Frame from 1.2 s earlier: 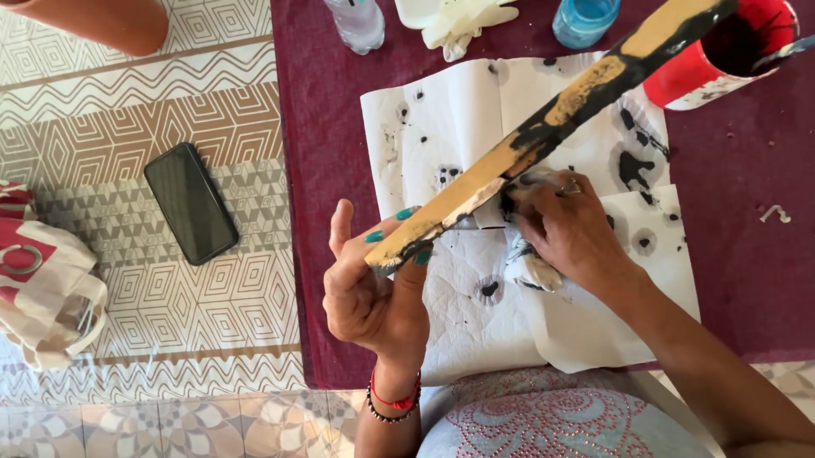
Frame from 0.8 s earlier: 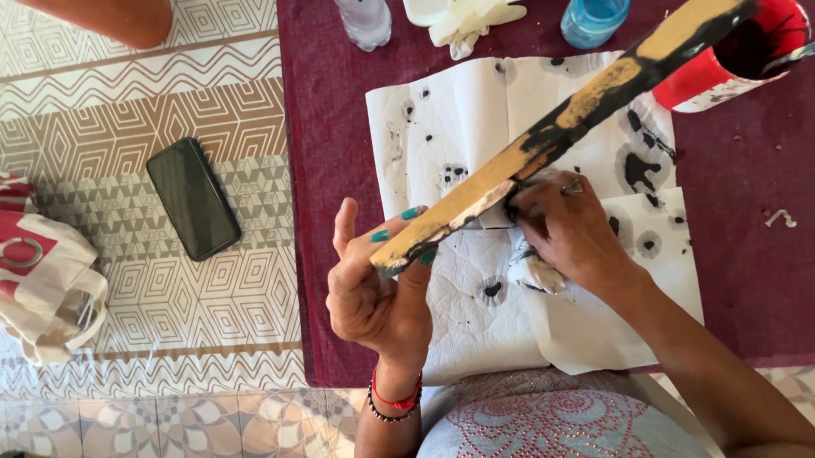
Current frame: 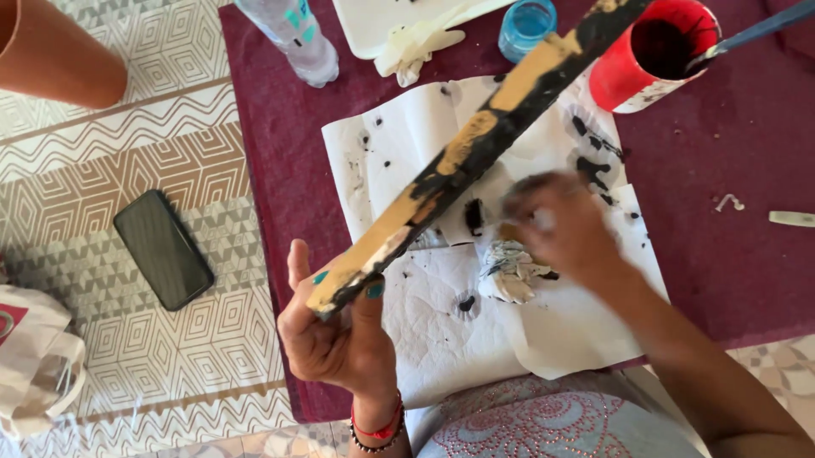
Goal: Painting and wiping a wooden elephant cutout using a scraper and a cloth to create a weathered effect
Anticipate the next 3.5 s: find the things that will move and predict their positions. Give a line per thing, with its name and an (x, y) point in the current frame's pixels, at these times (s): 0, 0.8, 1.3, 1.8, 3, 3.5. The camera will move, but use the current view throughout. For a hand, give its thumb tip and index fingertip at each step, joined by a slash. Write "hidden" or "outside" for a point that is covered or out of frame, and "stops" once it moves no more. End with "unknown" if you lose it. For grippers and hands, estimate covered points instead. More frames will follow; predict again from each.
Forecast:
black-painted wooden elephant cutout: (474, 146) (471, 144) (502, 144) (477, 188) (528, 157) (529, 151)
small black paint-soaked sponge: (520, 198) (592, 174) (577, 186) (456, 258) hidden (550, 218)
left hand: (368, 284)/(326, 290) (371, 286)/(326, 290) (373, 287)/(341, 291) (379, 290)/(354, 291) (401, 284)/(380, 286) (403, 287)/(381, 283)
right hand: (501, 227)/(513, 213) (589, 184)/(593, 169) (587, 203)/(593, 176) (474, 310)/(512, 333) (612, 260)/(602, 241) (576, 233)/(567, 178)

